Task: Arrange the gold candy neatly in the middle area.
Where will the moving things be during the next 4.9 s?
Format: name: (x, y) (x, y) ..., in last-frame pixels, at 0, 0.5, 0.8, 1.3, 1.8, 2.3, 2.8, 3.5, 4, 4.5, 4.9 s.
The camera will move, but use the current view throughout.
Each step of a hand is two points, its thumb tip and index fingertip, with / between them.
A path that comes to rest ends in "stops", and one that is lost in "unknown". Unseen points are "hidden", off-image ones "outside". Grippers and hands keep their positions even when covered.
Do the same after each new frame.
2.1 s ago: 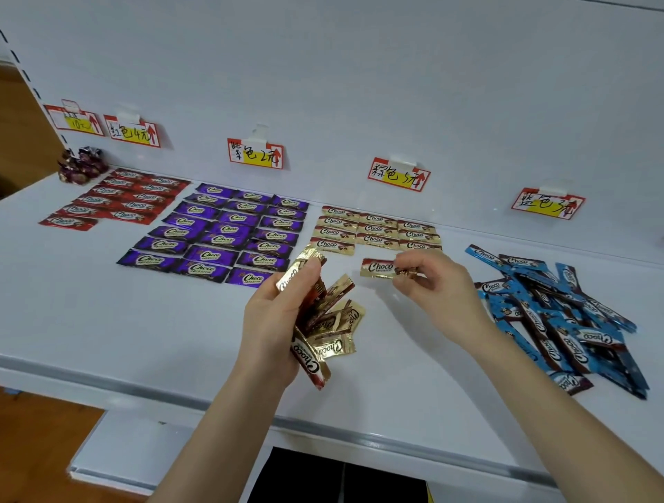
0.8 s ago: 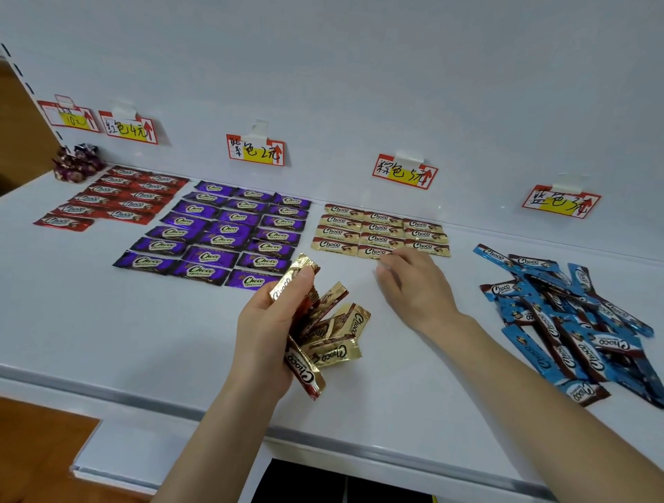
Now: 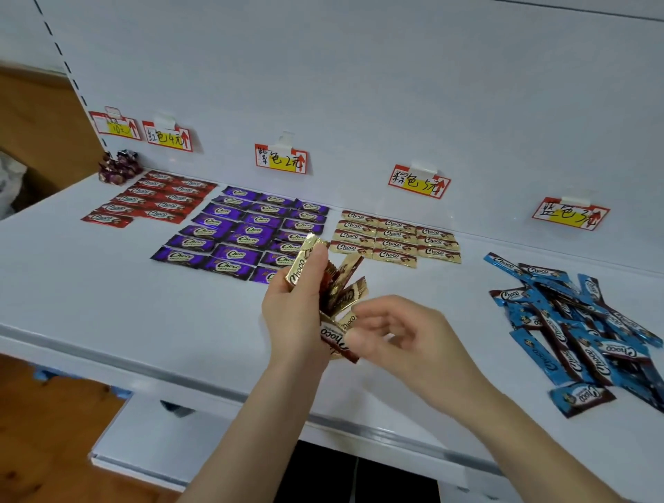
gold Choco candy bar: (336, 338) (361, 339) (413, 315) (436, 329) (433, 312) (442, 267) stops
gold Choco candy bar: hidden hidden hidden hidden hidden hidden hidden hidden hidden (370, 304) (374, 290)
bunch of gold candy bars: (324, 282) (341, 291) (335, 295) (351, 301) (354, 302) (354, 299) (357, 300) (354, 300) (364, 298) (338, 292) (319, 290)
left hand: (327, 243)/(328, 261) (355, 256)/(358, 271) (343, 255)/(340, 278) (360, 262)/(355, 279) (365, 269)/(360, 285) (366, 267)/(362, 283) (370, 270)/(363, 284) (343, 254)/(360, 276) (338, 255)/(370, 272) (339, 266)/(350, 275) (319, 266)/(327, 272)
right hand: (333, 335)/(345, 320) (359, 318)/(345, 295) (414, 292)/(411, 284) (420, 321)/(449, 318) (432, 318)/(427, 307) (441, 273)/(442, 275) (438, 273)/(433, 277) (437, 266)/(426, 267) (346, 302)/(361, 283) (362, 301)/(357, 285) (382, 283)/(379, 278)

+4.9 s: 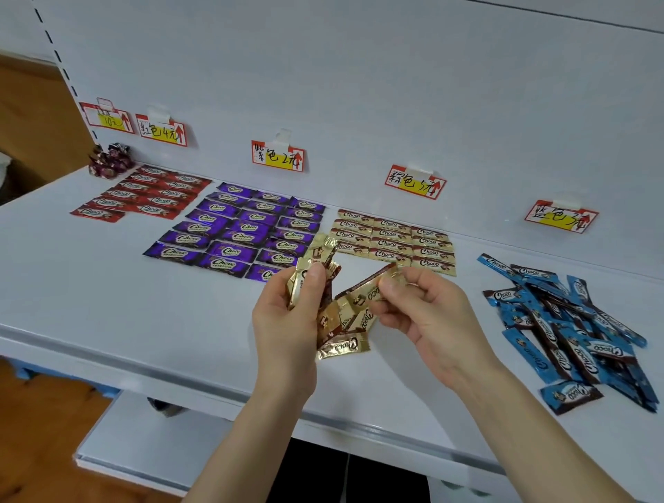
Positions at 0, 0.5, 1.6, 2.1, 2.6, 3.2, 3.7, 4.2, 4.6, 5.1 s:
gold Choco candy bar: (371, 288) (369, 276) (358, 273) (344, 266) (343, 260) stops
gold Choco candy bar: hidden hidden hidden hidden hidden hidden (339, 279) (382, 271) (382, 291) (405, 293)
bunch of gold candy bars: (317, 288) (302, 298) (287, 299) (283, 300) (285, 299) (284, 301) (320, 317) (338, 318) (347, 327) (338, 318)
left hand: (318, 264)/(325, 270) (300, 276)/(310, 284) (287, 279)/(296, 286) (283, 279)/(293, 286) (284, 279)/(293, 288) (285, 280)/(295, 288) (332, 286)/(346, 291) (341, 285)/(356, 293) (367, 290)/(363, 288) (335, 289)/(343, 292)
right hand: (380, 282)/(377, 277) (364, 288)/(369, 262) (360, 266)/(364, 263) (340, 273)/(341, 271) (339, 268)/(336, 261) (347, 257)/(343, 256) (341, 269)/(343, 272) (408, 258)/(403, 253) (387, 312)/(390, 284) (411, 295)/(404, 290)

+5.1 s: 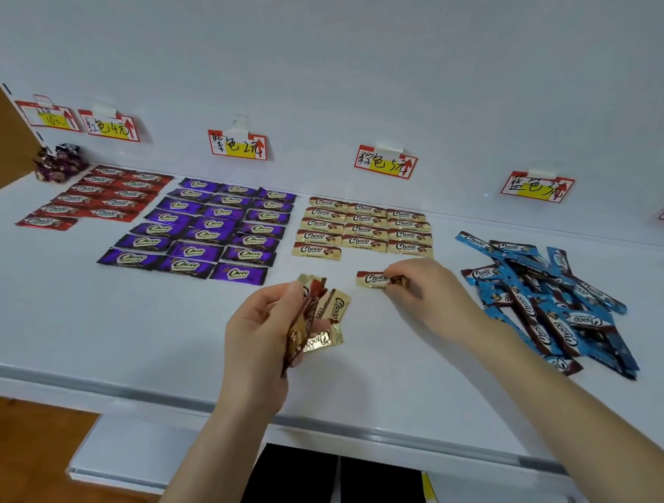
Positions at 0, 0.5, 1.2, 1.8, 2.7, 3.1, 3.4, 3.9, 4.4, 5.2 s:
gold Choco candy bar: (380, 280) (371, 263) (361, 255) stops
gold Choco candy bar: hidden hidden hidden hidden (362, 298) (414, 297) (417, 295) (411, 261) stops
gold Choco candy bar: hidden hidden hidden hidden hidden hidden (336, 312) (335, 308) (336, 309) (332, 295)
bunch of gold candy bars: (304, 314) (297, 315) (292, 318) (287, 297) (303, 302) (321, 307) (326, 308) (323, 306) (324, 308) (290, 311)
left hand: (298, 283)/(308, 286) (285, 286)/(304, 292) (283, 292)/(299, 300) (273, 273)/(286, 275) (311, 294)/(310, 278) (335, 302)/(322, 276) (335, 307)/(333, 282) (334, 301)/(327, 281) (332, 303)/(326, 283) (317, 303)/(314, 293)
right hand: (385, 281)/(378, 277) (368, 269)/(366, 268) (361, 264)/(359, 262) (340, 282)/(344, 297) (364, 309)/(363, 280) (418, 285)/(411, 278) (415, 299)/(416, 281) (407, 272)/(408, 267) (405, 273)/(406, 273) (334, 286)/(338, 265)

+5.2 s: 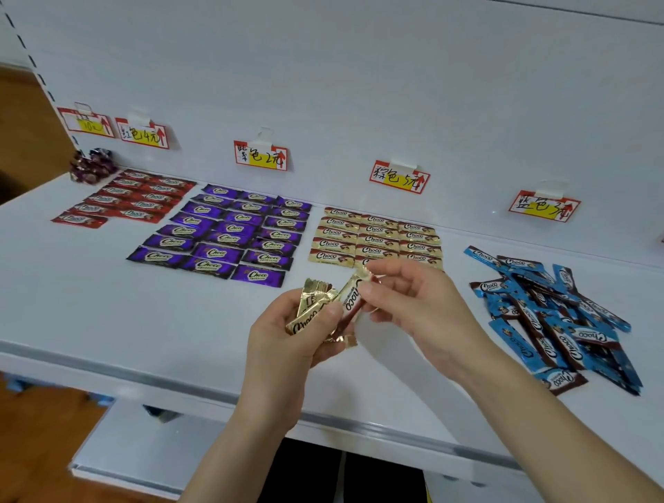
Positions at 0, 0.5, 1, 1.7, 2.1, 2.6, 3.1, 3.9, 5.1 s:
gold Choco candy bar: (352, 298) (331, 270) (324, 275) (325, 270) stops
gold Choco candy bar: hidden (284, 310) (281, 310) (281, 311) (306, 303) (360, 296) (386, 299) (376, 279) (377, 280)
gold Choco candy bar: hidden (265, 300) (261, 303) (262, 303) (280, 294) (322, 290) (313, 303) (301, 305) (363, 302)
left hand: (337, 304)/(335, 295) (277, 303)/(285, 294) (273, 303)/(281, 293) (274, 305)/(281, 295) (302, 295)/(300, 290) (337, 283)/(343, 278) (315, 287)/(328, 283) (302, 289)/(316, 287) (344, 283)/(361, 288)
right hand: (354, 289)/(358, 270) (327, 265)/(319, 257) (317, 280)/(317, 274) (321, 274)/(319, 271) (322, 265)/(318, 260) (370, 295)/(365, 286) (397, 310)/(390, 298) (381, 290)/(380, 278) (386, 286)/(379, 305)

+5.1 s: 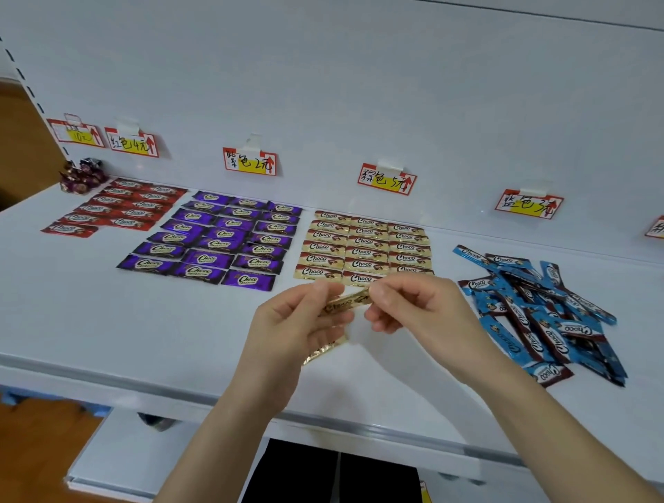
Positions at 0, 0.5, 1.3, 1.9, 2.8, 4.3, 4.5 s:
gold Choco candy bar: (348, 302) (367, 307) (421, 289) (412, 286) hidden hidden hidden
gold Choco candy bar: hidden hidden hidden hidden hidden (352, 321) (366, 345)
gold Choco candy bar: (325, 347) (325, 347) (328, 321) (331, 302) (310, 304) (323, 374) (329, 395)
left hand: (328, 284)/(346, 289) (342, 297)/(341, 277) (349, 307)/(328, 297) (344, 303)/(330, 292) (322, 297)/(313, 292) (324, 304)/(361, 323) (352, 319)/(400, 365)
right hand: (369, 285)/(363, 304) (376, 314)/(378, 295) (430, 287)/(438, 279) (408, 294)/(403, 289) (395, 293)/(389, 286) (366, 303)/(364, 299) (376, 322)/(373, 319)

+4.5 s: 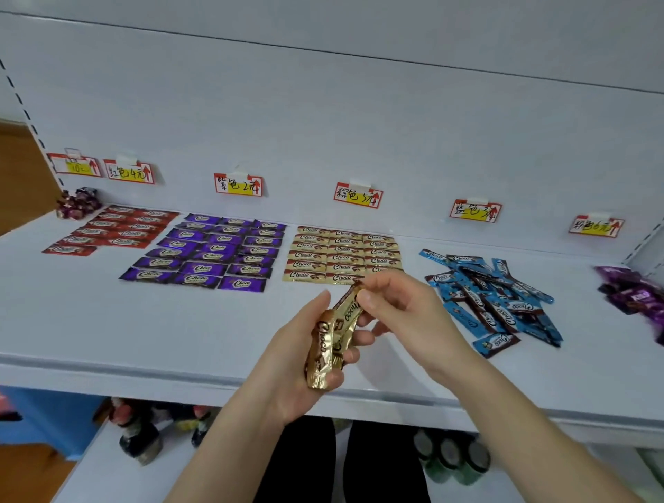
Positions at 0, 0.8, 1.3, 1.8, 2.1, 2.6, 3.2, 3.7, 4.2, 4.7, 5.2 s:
gold Choco candy bar: (349, 308) (382, 298) (315, 300) (300, 288) (296, 285) (296, 285) (296, 279) stops
gold Choco candy bar: hidden hidden (238, 298) (224, 298) (226, 297) (227, 298) (328, 300) (357, 298) (347, 327) (358, 310) (343, 289)
gold Choco candy bar: (322, 353) (315, 328) (255, 306) (243, 307) (245, 308) (245, 308) (298, 305) (310, 305) (308, 298) (287, 313) (283, 314)
left hand: (337, 292)/(376, 320) (314, 280)/(335, 297) (252, 284)/(263, 291) (232, 289)/(248, 295) (235, 295)/(250, 297) (237, 294)/(252, 296) (324, 303)/(326, 305) (344, 313)/(336, 300) (330, 295)/(337, 300) (290, 299)/(305, 296) (285, 303)/(302, 297)
right hand: (356, 294)/(353, 290) (384, 293)/(373, 286) (317, 306)/(314, 297) (297, 302)/(297, 298) (291, 298)/(291, 295) (293, 296)/(294, 296) (338, 286)/(335, 274) (357, 308)/(350, 297) (343, 318)/(334, 307) (359, 306)/(358, 304) (340, 299)/(340, 297)

